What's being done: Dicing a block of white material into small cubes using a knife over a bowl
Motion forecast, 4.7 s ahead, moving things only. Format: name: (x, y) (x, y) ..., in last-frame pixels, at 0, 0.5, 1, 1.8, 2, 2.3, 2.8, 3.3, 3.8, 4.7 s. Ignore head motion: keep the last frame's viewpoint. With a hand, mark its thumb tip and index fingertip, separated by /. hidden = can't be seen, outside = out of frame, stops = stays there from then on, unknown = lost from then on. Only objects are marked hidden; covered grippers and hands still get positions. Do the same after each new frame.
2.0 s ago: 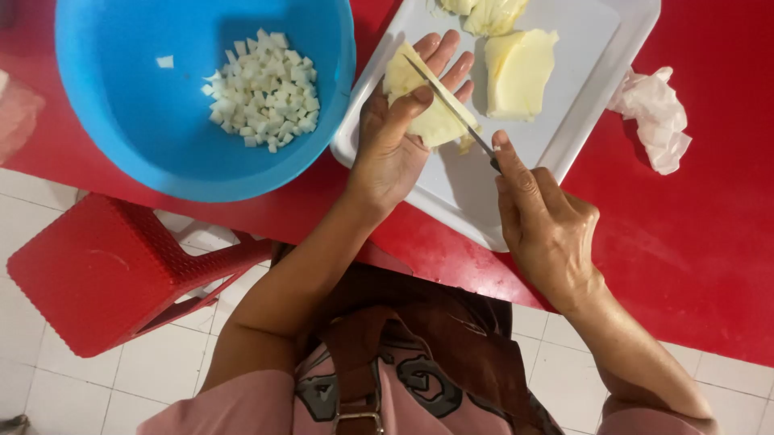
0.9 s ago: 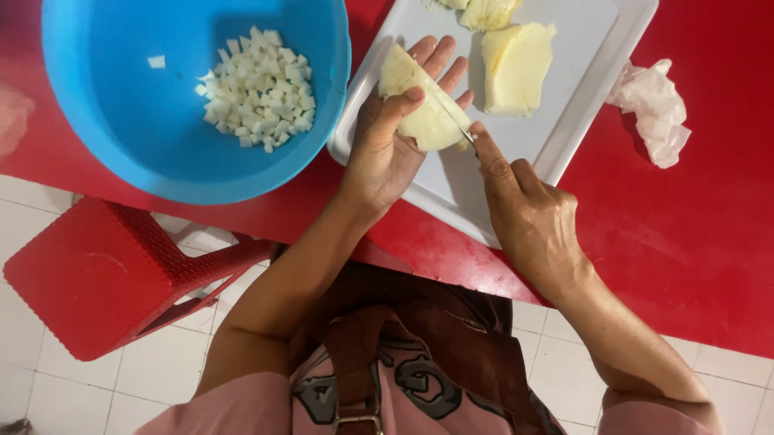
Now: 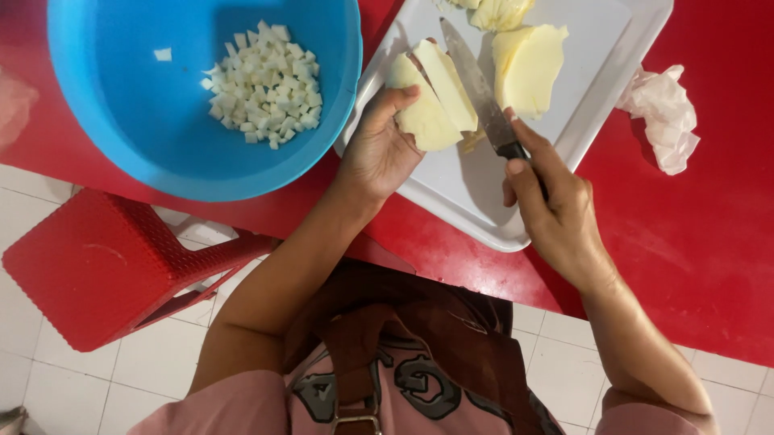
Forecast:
black-handled kitchen knife: (498, 130) (481, 147) (473, 145) (472, 137) (474, 139) (470, 134) (480, 142) (484, 149) (524, 67) (542, 45)
pale peeled vegetable piece: (433, 99) (431, 93) (436, 90) (437, 89) (437, 89) (436, 92) (434, 95) (437, 113) (453, 109) (503, 93)
left hand: (418, 90)/(425, 50) (433, 101)/(424, 37) (434, 99)/(436, 36) (423, 92)/(437, 33) (420, 95)/(439, 32) (422, 95)/(441, 38) (427, 75)/(444, 41) (436, 80)/(444, 74) (441, 73)/(460, 62) (460, 103)/(433, 34)
right hand: (517, 165)/(515, 118) (505, 181)/(498, 141) (495, 173)/(488, 136) (490, 173)/(484, 121) (494, 166)/(484, 121) (489, 165)/(480, 120) (496, 165)/(494, 106) (504, 169)/(495, 134) (492, 105)/(505, 84) (515, 92)/(537, 107)

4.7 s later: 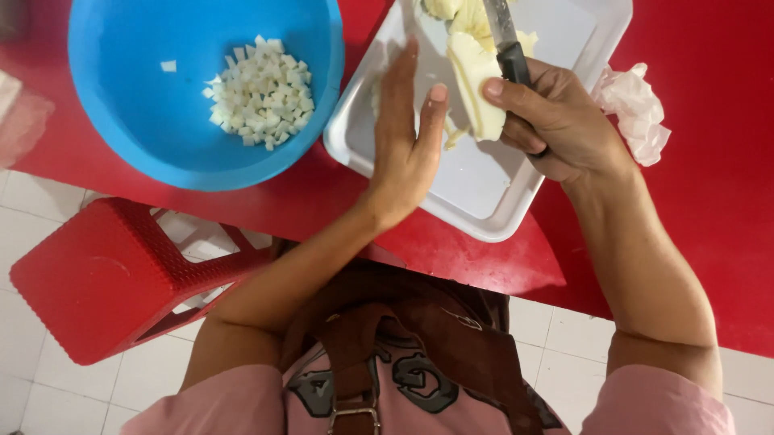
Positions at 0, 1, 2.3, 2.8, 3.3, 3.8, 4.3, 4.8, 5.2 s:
black-handled kitchen knife: (507, 42) (243, 67) (240, 78) (234, 71) (240, 75) (240, 84) (292, 79) (283, 88) (290, 85)
pale peeled vegetable piece: (476, 87) (145, 36) (130, 44) (148, 36) (172, 40) (177, 49) (185, 100) (177, 108) (160, 120)
left hand: (437, 96)/(413, 40) (125, 31)/outside (86, 41)/outside (78, 32)/outside (105, 33)/outside (115, 34)/outside (155, 62)/(218, 51) (153, 68)/(209, 57) (144, 70)/(206, 79)
right hand: (486, 86)/(508, 98) (295, 119)/(263, 52) (296, 110)/(241, 70) (294, 113)/(238, 69) (297, 118)/(240, 68) (288, 131)/(247, 67) (333, 113)/(299, 60) (322, 118)/(286, 69) (340, 106)/(297, 73)

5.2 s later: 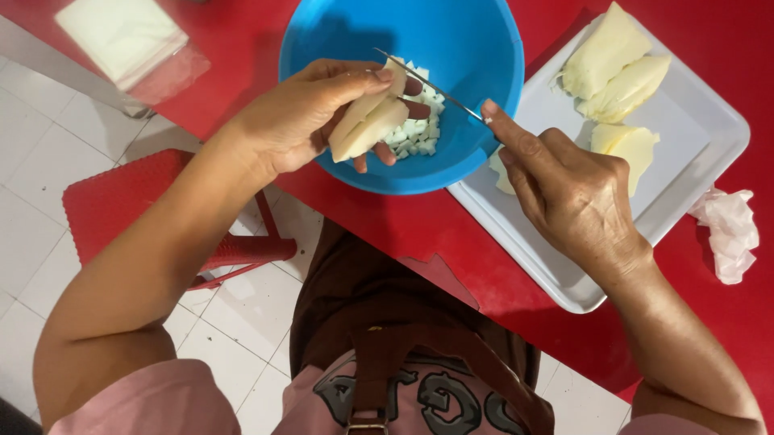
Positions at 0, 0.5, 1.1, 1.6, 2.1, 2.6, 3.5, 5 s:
black-handled kitchen knife: (478, 118) (478, 121) (475, 123) (479, 118) (467, 123) (474, 131) (472, 129) (459, 130)
pale peeled vegetable piece: (369, 116) (369, 114) (365, 109) (363, 107) (361, 117) (364, 112) (358, 105) (360, 105)
left hand: (391, 75)/(415, 93) (395, 81)/(413, 97) (390, 73)/(410, 92) (389, 81)/(407, 92) (392, 86)/(410, 99) (382, 99)/(408, 94) (379, 102)/(392, 85) (377, 102)/(403, 76)
right hand: (509, 148)/(497, 112) (506, 158)/(496, 114) (506, 160)/(497, 121) (505, 154)/(498, 112) (498, 161)/(488, 119) (501, 166)/(492, 119) (495, 161)/(487, 118) (485, 160)/(473, 119)

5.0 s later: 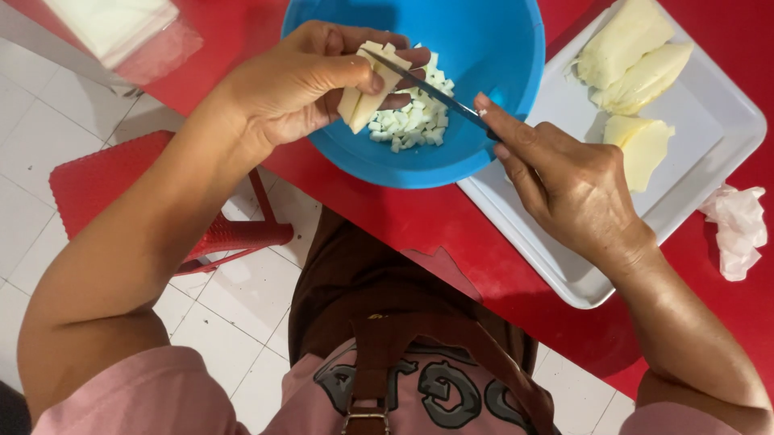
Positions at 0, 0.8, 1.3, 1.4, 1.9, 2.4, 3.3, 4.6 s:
black-handled kitchen knife: (475, 120) (492, 111) (503, 109) (508, 108) (454, 56) (441, 58) (496, 88) (492, 116)
pale peeled vegetable piece: (370, 89) (366, 72) (370, 72) (373, 76) (399, 120) (405, 131) (373, 60) (384, 68)
left hand: (389, 87)/(418, 58) (376, 56)/(403, 39) (388, 59)/(398, 20) (391, 70)/(408, 17) (425, 115)/(450, 15) (439, 130)/(471, 38) (379, 70)/(385, 52) (399, 77)/(406, 62)
right hand: (501, 151)/(492, 108) (510, 146)/(504, 93) (519, 142)/(516, 91) (522, 138)/(525, 81) (446, 99)/(437, 106) (430, 110)/(427, 122) (515, 126)/(512, 80) (509, 154)/(512, 100)

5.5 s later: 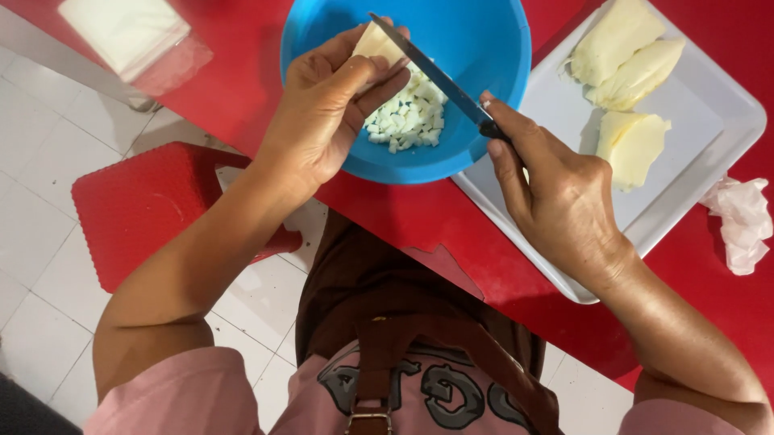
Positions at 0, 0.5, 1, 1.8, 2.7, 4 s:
black-handled kitchen knife: (475, 115) (463, 112) (463, 113) (466, 114) (470, 113) (458, 126)
left hand: (386, 59)/(396, 29) (385, 62)/(397, 31) (378, 53)/(386, 17) (376, 59)/(379, 34) (374, 57)/(381, 27) (371, 53)/outside
right hand: (494, 148)/(491, 102) (484, 144)/(480, 99) (485, 149)/(482, 102) (482, 148)/(483, 101) (487, 148)/(485, 98) (475, 160)/(474, 114)

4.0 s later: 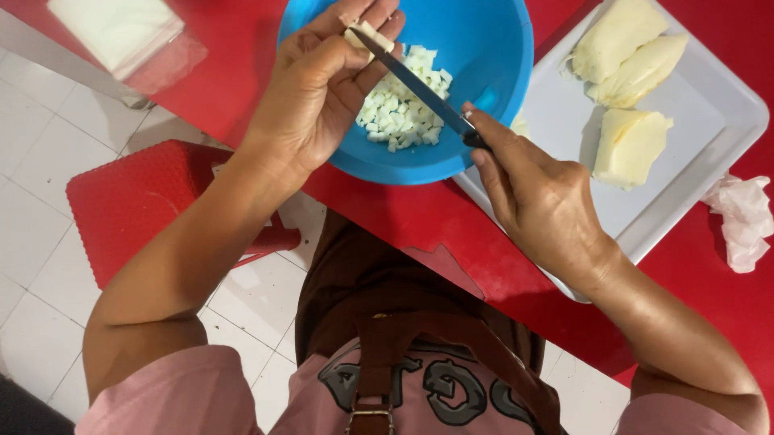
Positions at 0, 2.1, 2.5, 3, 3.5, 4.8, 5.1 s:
black-handled kitchen knife: (460, 126) (573, 116) (688, 122) (748, 141) (746, 144) (641, 218) (620, 215)
pale peeled vegetable slice: hidden (535, 140) (535, 140) (563, 163) (594, 188) (610, 147) (590, 151)
left hand: (370, 50)/outside (424, 60)/(421, 16) (507, 188)/(577, 178) (508, 143)/(515, 159) (599, 175)/(599, 154) (596, 147)/(608, 111) (580, 152)/(585, 113)
right hand: (476, 160)/(476, 113) (590, 141)/(575, 107) (699, 147)/(677, 114) (764, 162)/(731, 143) (756, 169)/(733, 133) (652, 245)/(663, 213) (630, 238)/(640, 211)

